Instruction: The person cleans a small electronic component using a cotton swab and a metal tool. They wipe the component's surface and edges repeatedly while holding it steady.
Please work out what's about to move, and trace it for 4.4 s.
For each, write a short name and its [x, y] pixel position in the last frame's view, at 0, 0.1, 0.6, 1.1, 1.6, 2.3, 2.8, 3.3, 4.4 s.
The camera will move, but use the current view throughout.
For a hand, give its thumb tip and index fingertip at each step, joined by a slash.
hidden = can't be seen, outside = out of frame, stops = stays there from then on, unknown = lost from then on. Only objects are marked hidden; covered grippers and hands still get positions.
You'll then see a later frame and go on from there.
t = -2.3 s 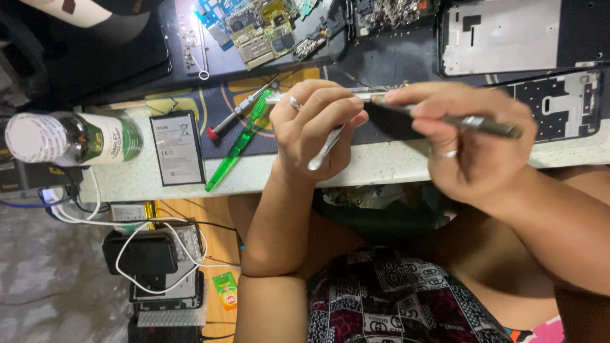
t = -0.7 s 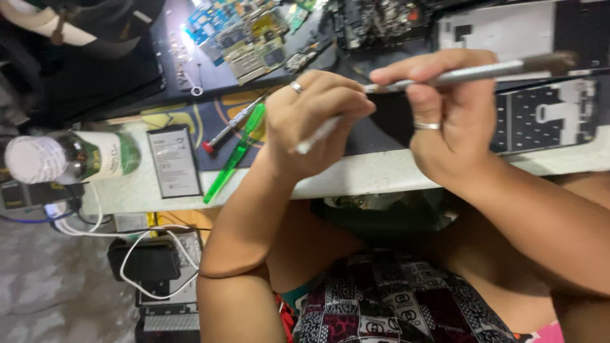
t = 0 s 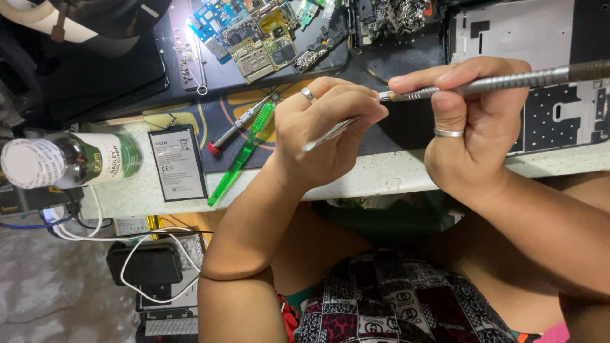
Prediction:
ribbed metal craft knife with dark end: [500, 82] [499, 82] [500, 88] [499, 89] [494, 95] [489, 92] [500, 87] [493, 94] [489, 94]
thin metal pry spudger: [334, 131] [331, 140] [342, 148] [337, 111] [317, 144] [323, 158] [378, 192] [354, 178] [333, 154]
left hand: [381, 109]/[373, 105] [380, 109]/[368, 105] [381, 116]/[368, 108] [375, 98]/[360, 90] [368, 109]/[354, 107] [371, 121]/[362, 118] [374, 135]/[392, 153] [373, 138]/[379, 124] [375, 119]/[368, 111]
right hand: [442, 91]/[458, 83] [441, 92]/[456, 85] [438, 97]/[454, 86] [436, 97]/[452, 79] [433, 98]/[450, 84] [431, 97]/[447, 88] [431, 98]/[445, 88] stops

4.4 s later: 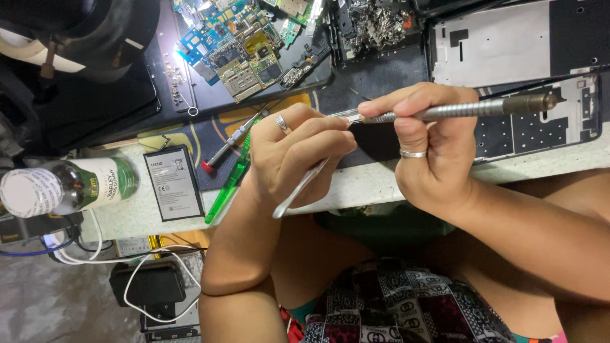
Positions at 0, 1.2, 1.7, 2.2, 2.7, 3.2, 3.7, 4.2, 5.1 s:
ribbed metal craft knife with dark end: [456, 111] [425, 126] [412, 116] [412, 119] [428, 100] [429, 92] [427, 89] [425, 113] [442, 93]
thin metal pry spudger: [313, 173] [319, 165] [321, 167] [318, 170] [282, 157] [319, 191] [342, 189] [308, 155] [282, 155]
silver-edged phone frame: [355, 115] [353, 121] [353, 120] [351, 122] [345, 124] [343, 124] [349, 120] [349, 122] [341, 122]
left hand: [352, 137]/[341, 132] [364, 132]/[345, 122] [365, 129]/[345, 122] [363, 133]/[346, 126] [335, 137]/[308, 126] [350, 151]/[344, 143] [349, 148]/[351, 141] [349, 133]/[336, 126] [323, 130]/[320, 132]
right hand: [404, 116]/[413, 102] [380, 131]/[385, 120] [374, 121]/[375, 110] [372, 125]/[375, 113] [380, 114]/[386, 99] [382, 108]/[390, 93] [383, 106]/[385, 92] [381, 124]/[387, 105] [386, 112]/[401, 98]

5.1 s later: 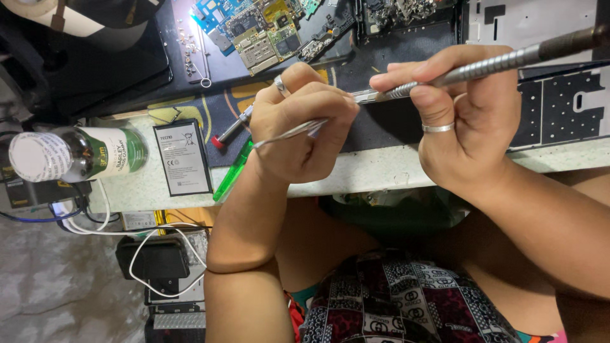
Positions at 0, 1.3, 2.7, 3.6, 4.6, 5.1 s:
ribbed metal craft knife with dark end: [486, 67] [441, 101] [451, 107] [453, 107] [451, 104] [440, 113]
thin metal pry spudger: [303, 129] [256, 149] [321, 192] [314, 118] [293, 126] [294, 158]
silver-edged phone frame: [370, 95] [343, 115] [348, 113] [349, 113] [342, 116] [339, 117]
left hand: [348, 105]/[346, 105] [288, 133]/[270, 131] [344, 153]/[339, 158] [347, 113]/[332, 100] [331, 114]/[313, 108] [333, 125]/[322, 126]
right hand: [421, 86]/[437, 72] [405, 114]/[425, 92] [400, 118]/[420, 96] [401, 118]/[418, 94] [392, 116]/[412, 95] [394, 117]/[413, 99]

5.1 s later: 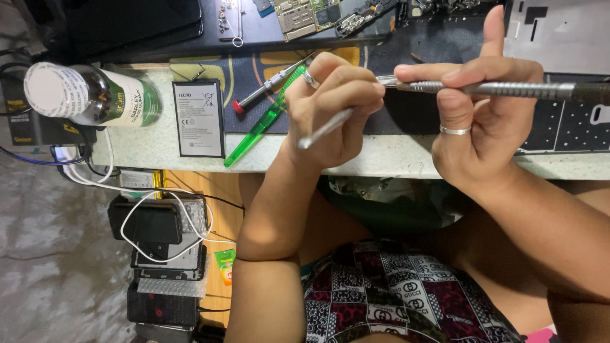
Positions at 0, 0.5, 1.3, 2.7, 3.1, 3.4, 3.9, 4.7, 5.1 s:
ribbed metal craft knife with dark end: [500, 90] [500, 80] [511, 66] [494, 70] [494, 69] [497, 74] [501, 69] [474, 89] [482, 74]
thin metal pry spudger: [335, 120] [313, 136] [343, 153] [335, 131] [324, 115] [324, 102] [337, 148] [338, 109] [338, 120]
left hand: [383, 90]/[375, 88] [369, 104]/[356, 99] [383, 117]/[376, 111] [382, 100]/[371, 94] [374, 97]/[364, 93] [371, 90]/[360, 85] [370, 105]/[366, 107] [377, 89]/[372, 88] [383, 95]/[376, 95]
right hand: [449, 89]/[472, 72] [453, 87]/[474, 68] [455, 81]/[475, 63] [432, 84]/[451, 60] [432, 86]/[450, 62] [433, 86]/[454, 61] [433, 85]/[454, 66] [424, 98]/[439, 73] [434, 85]/[443, 65]

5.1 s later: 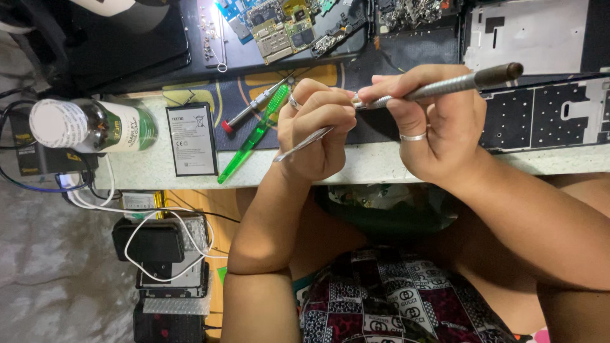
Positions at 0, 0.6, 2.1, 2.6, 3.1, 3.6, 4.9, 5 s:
ribbed metal craft knife with dark end: [438, 89] [450, 91] [451, 92] [455, 88] [443, 74] [452, 69] [463, 64] [464, 67]
thin metal pry spudger: [315, 136] [309, 105] [327, 169] [344, 157] [313, 121] [262, 162] [332, 186] [334, 187]
left hand: [355, 110]/[347, 111] [350, 100]/[338, 91] [355, 128]/[353, 125] [362, 137]/[361, 123] [356, 107]/[347, 107] [306, 135]/[300, 128] [348, 138]/[346, 139] [345, 138]/[349, 141]
right hand: [395, 101]/[404, 81] [398, 104]/[412, 86] [403, 102]/[412, 83] [409, 100]/[417, 79] [402, 92]/[410, 76] [405, 90]/[419, 75] [409, 87]/[421, 67] [410, 90]/[420, 71]

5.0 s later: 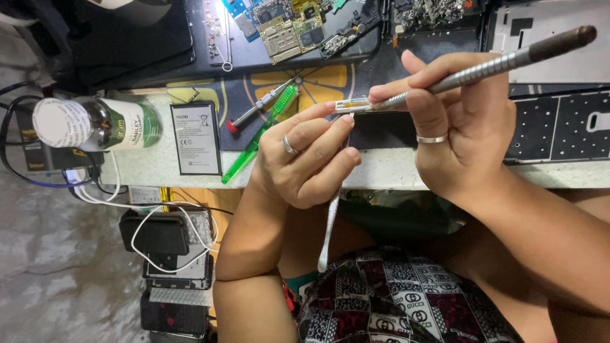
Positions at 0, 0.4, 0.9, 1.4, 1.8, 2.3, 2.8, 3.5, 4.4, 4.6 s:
ribbed metal craft knife with dark end: [477, 72] [479, 86] [467, 93] [454, 118] [445, 103] [448, 90] [451, 85] [454, 78] [454, 82] [453, 87]
thin metal pry spudger: [336, 192] [304, 134] [297, 136] [299, 149] [294, 179] [302, 181] [315, 190] [342, 198] [308, 154] [306, 145]
silver-edged phone frame: [370, 104] [365, 105] [360, 106] [355, 106] [350, 105] [349, 106] [350, 107] [356, 105] stops
left hand: [350, 142]/[353, 146] [351, 116]/[343, 114] [342, 116]/[335, 113] [347, 125]/[339, 125] [339, 135]/[331, 139] [337, 134]/[323, 141] [340, 141]/[333, 146] [346, 145]/[354, 148] [355, 128]/[342, 119] [355, 123]/[341, 114]
right hand: [418, 95]/[430, 74] [418, 108]/[437, 84] [421, 109]/[445, 85] [398, 119]/[412, 94] [381, 103]/[384, 92] [388, 99]/[410, 82] [385, 97]/[409, 83] [390, 93]/[408, 76] [390, 93]/[410, 73] [390, 98]/[413, 77]

